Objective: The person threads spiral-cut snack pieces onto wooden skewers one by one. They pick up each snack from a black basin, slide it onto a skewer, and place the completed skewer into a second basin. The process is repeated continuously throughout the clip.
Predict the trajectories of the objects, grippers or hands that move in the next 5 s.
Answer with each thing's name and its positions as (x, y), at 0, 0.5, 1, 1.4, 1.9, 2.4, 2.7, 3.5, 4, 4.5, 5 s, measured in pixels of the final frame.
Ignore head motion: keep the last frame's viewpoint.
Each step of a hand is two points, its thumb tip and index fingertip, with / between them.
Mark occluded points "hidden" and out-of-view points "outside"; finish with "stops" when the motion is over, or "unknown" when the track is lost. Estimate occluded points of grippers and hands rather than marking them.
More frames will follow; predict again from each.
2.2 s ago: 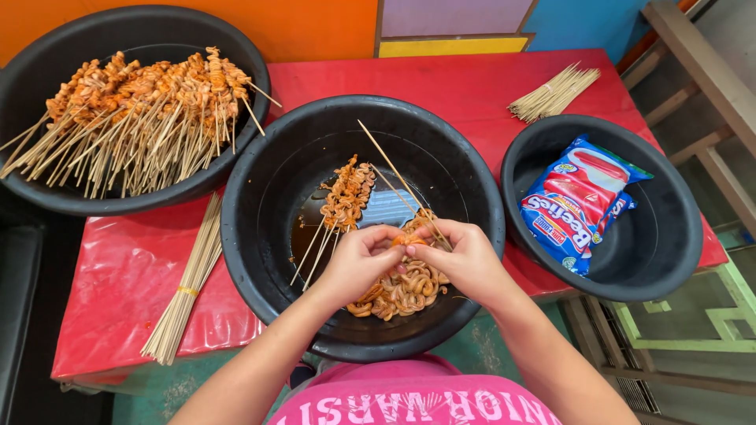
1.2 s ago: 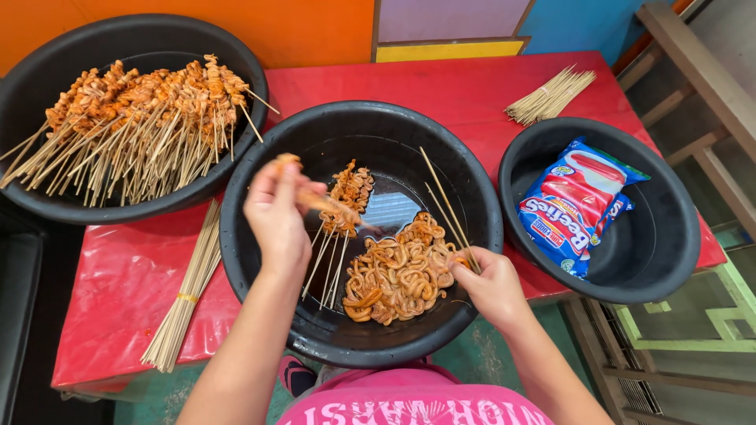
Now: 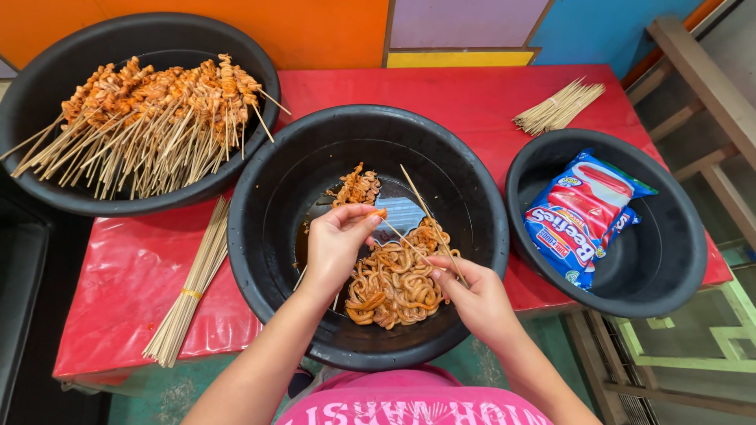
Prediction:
wooden skewer: (423, 256) (423, 255) (434, 252) (436, 252) (430, 249) (440, 249) (440, 248) (441, 240) (443, 241) (437, 246) (443, 237)
wooden skewer: (435, 227) (435, 224) (446, 217) (436, 219) (424, 208) (452, 215) (437, 217) (449, 210) (442, 212) (432, 208) (457, 192)
orange curly snack strip: (373, 216) (376, 216) (388, 225) (386, 230) (392, 218) (395, 224) (398, 226) (407, 219) (406, 219) (407, 217) (437, 233)
left hand: (378, 220)/(378, 211) (377, 222)/(376, 210) (376, 227)/(382, 218) (385, 228)/(385, 220) (380, 221)/(385, 211) (368, 212)/(378, 202) (383, 215)/(386, 207) (374, 215)/(379, 206) (383, 205)/(382, 199) (387, 213)/(393, 201) (404, 246)/(405, 246)
right hand: (437, 274)/(425, 262) (434, 272)/(423, 260) (450, 268)/(438, 258) (447, 263)/(435, 253) (431, 254)/(421, 243) (451, 261)/(437, 251) (447, 258)/(435, 248) (455, 256)/(443, 243) (452, 253)/(442, 241) (441, 252)/(434, 243) (452, 249)/(447, 252)

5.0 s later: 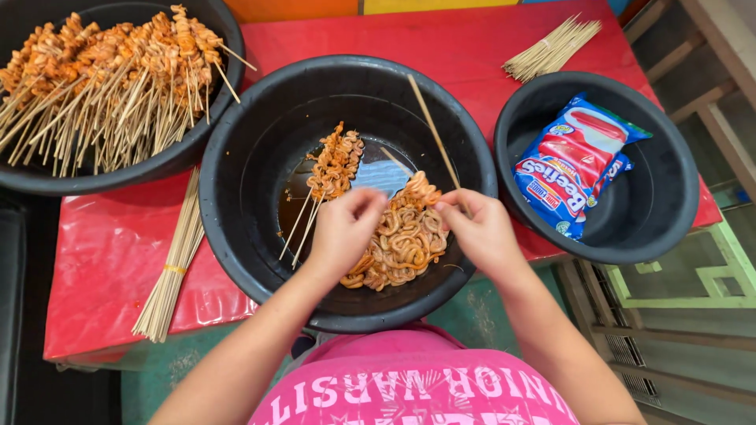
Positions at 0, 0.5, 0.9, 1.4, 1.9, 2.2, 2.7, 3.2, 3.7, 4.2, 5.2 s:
wooden skewer: (428, 195) (434, 209) (420, 215) (412, 214) (407, 210) (412, 207) (415, 210) (410, 212) (420, 213) (421, 206) (447, 189)
wooden skewer: (441, 145) (441, 162) (428, 173) (420, 175) (409, 163) (419, 164) (411, 172) (411, 165) (422, 177) (422, 171) (476, 150)
orange curly snack strip: (422, 190) (427, 202) (412, 211) (408, 210) (398, 204) (407, 203) (406, 207) (405, 208) (415, 211) (414, 203) (445, 188)
orange curly snack strip: hidden hidden (364, 214) (343, 188) (358, 167) (356, 182) (373, 195) (378, 192) (382, 198) (387, 189) (432, 173)
left hand: (387, 206)/(389, 206) (386, 268)/(375, 275) (372, 206)/(370, 210) (349, 173)/(358, 159) (356, 178)/(359, 157) (346, 187)/(345, 177) (359, 185)/(357, 178) (359, 196)/(360, 183) (360, 187)/(362, 179) (360, 181)/(365, 167) (387, 218)/(388, 195)
right hand: (437, 206)/(433, 209) (440, 220)/(435, 222) (432, 229)/(425, 230) (427, 228)/(420, 229) (410, 220)/(406, 219) (425, 220)/(419, 219) (426, 221)/(422, 218) (420, 225)/(415, 221) (438, 225)/(432, 219) (433, 221)/(431, 216) (460, 208)/(454, 207)

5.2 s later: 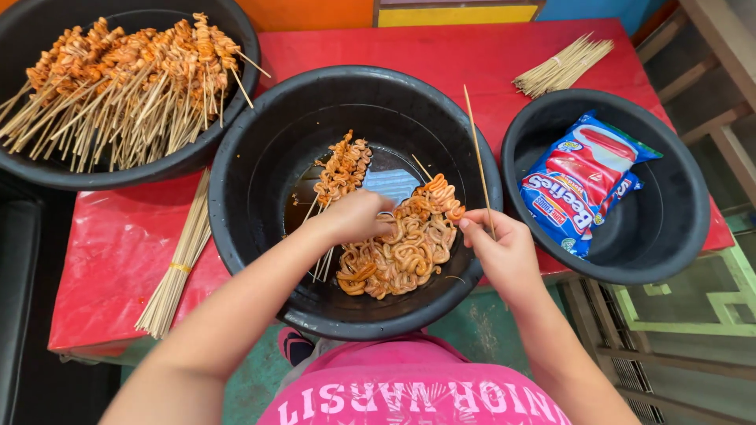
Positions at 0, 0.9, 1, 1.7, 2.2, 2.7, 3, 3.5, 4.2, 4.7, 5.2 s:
wooden skewer: (451, 205) (429, 204) (421, 199) (443, 209) (426, 237) (424, 239) (423, 237) (431, 236) (426, 234) (436, 230) (435, 236)
wooden skewer: (481, 169) (458, 162) (437, 160) (462, 172) (429, 209) (427, 209) (423, 206) (428, 205) (422, 202) (438, 205) (431, 211)
orange curly snack strip: (449, 204) (427, 203) (421, 199) (442, 209) (427, 238) (426, 241) (424, 239) (434, 238) (428, 237) (443, 233) (440, 239)
orange curly snack strip: (437, 189) (418, 184) (410, 178) (436, 188) (414, 224) (410, 226) (407, 223) (415, 226) (413, 224) (426, 224) (421, 230)
orange curly snack strip: (390, 220) (397, 214) (399, 216) (369, 206) (364, 203) (374, 196) (379, 200) (383, 213) (393, 210) (400, 215) (400, 221)
left hand: (391, 231)/(393, 208) (395, 201)/(404, 184) (394, 199)/(400, 185) (335, 182)/(329, 170) (357, 196)/(363, 184) (369, 201)/(375, 193) (374, 210)/(381, 194) (367, 209)/(375, 202) (377, 214)/(382, 198) (370, 212)/(379, 209) (384, 216)/(387, 210)
right hand: (463, 225)/(457, 224) (431, 230)/(433, 218) (411, 229)/(417, 216) (435, 230)/(437, 239) (436, 257)/(438, 261) (437, 255)/(432, 257) (431, 253)/(425, 254) (451, 247)/(441, 251) (437, 247)/(427, 248) (461, 245)/(453, 250) (455, 247)/(457, 258)

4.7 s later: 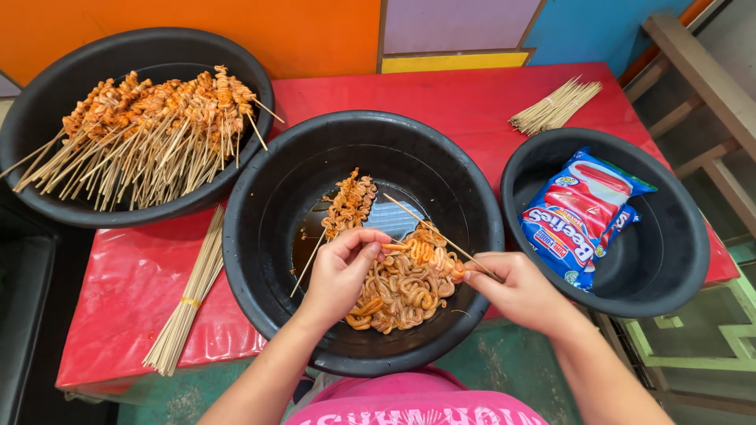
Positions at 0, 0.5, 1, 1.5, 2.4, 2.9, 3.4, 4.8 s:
wooden skewer: (442, 262) (441, 269) (437, 263) (429, 263) (392, 234) (378, 220) (353, 215) (330, 242)
wooden skewer: (444, 238) (437, 244) (433, 239) (429, 241) (419, 244) (417, 239) (413, 239) (450, 256)
orange curly snack strip: (449, 266) (446, 271) (442, 267) (433, 268) (384, 226) (374, 212) (364, 205) (338, 227)
orange curly snack strip: (432, 256) (427, 263) (425, 253) (416, 252) (368, 211) (362, 199) (354, 193) (347, 206)
orange curly snack strip: (408, 248) (407, 254) (405, 241) (398, 238) (352, 196) (349, 188) (344, 184) (355, 183)
left hand: (378, 246)/(387, 242) (392, 249)/(395, 243) (383, 241)/(388, 227) (385, 241)/(392, 249) (388, 232)/(391, 238) (379, 228)/(382, 234) (370, 209)/(368, 225) (334, 187)/(320, 175)
right hand: (467, 277)/(460, 282) (461, 279)/(464, 291) (455, 279)/(458, 285) (443, 281)/(441, 283) (431, 284)/(422, 279) (429, 285)/(420, 279) (428, 280)/(419, 275) (451, 268)/(432, 264)

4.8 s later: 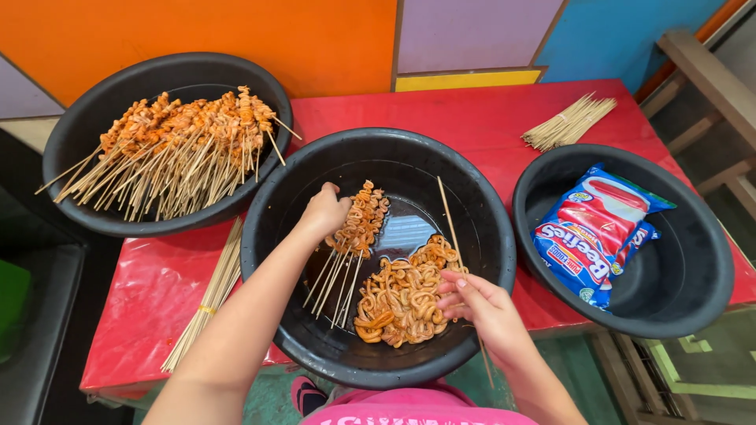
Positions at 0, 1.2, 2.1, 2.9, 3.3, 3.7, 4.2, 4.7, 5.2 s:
wooden skewer: (462, 269) (429, 270) (447, 275) (443, 273) (454, 273) (459, 279) (442, 277) (455, 274) (441, 278)
pale orange curly snack strip: hidden (377, 227) (389, 251) (400, 244) (402, 250) (393, 247) (398, 244) (402, 255) (421, 270)
left hand: (348, 201)/(335, 189) (374, 227)/(379, 216) (375, 246)/(385, 240) (391, 253)/(394, 239) (377, 244)/(385, 235) (382, 241)/(382, 233) (384, 254)/(389, 239) (377, 246)/(387, 238) (402, 268)/(412, 258)
right hand: (463, 281)/(444, 277) (448, 292)/(440, 281) (469, 288)/(461, 281) (455, 286)/(448, 277) (474, 286)/(466, 275) (467, 290)/(459, 276) (453, 291)/(448, 280) (471, 288)/(461, 278) (455, 291)/(446, 282)

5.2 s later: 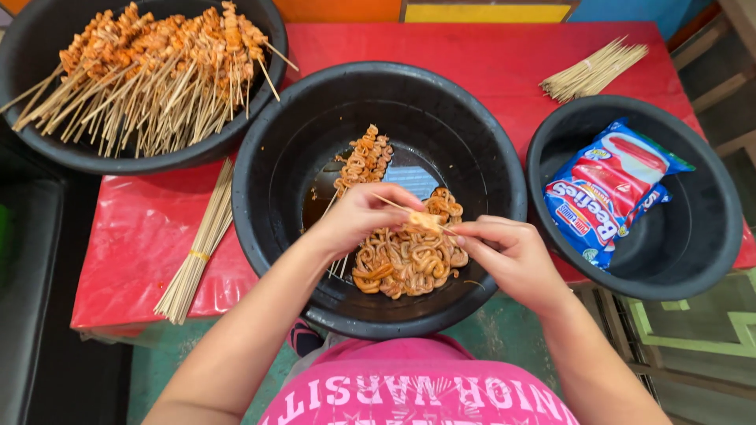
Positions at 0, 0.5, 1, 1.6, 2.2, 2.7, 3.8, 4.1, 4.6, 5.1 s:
wooden skewer: (446, 230) (471, 213) (486, 224) (432, 211) (423, 211) (449, 207) (436, 230) (432, 227) (448, 233) (448, 229)
pale orange curly snack strip: (425, 221) (465, 210) (478, 218) (421, 201) (413, 202) (447, 203) (434, 229) (428, 223) (447, 233) (441, 225)
orange curly snack strip: hidden hidden (424, 215) (417, 241) (409, 222) (394, 209) (384, 181) (394, 182) (385, 207) (396, 198)
left hand: (405, 217)/(417, 208) (402, 216)/(403, 212) (416, 215)/(412, 214) (408, 241)/(415, 232) (411, 225)/(407, 223) (351, 179)/(363, 181) (376, 180)/(379, 168) (387, 195)/(390, 176) (377, 201)/(389, 196) (375, 195)/(377, 182)
right hand: (460, 244)/(451, 234) (482, 233)/(478, 220) (494, 242)/(492, 229) (430, 230)/(433, 221) (421, 230)/(422, 228) (449, 236)/(450, 239) (451, 250)/(446, 244) (444, 245)/(439, 238) (470, 243)/(464, 239) (459, 240)/(455, 232)

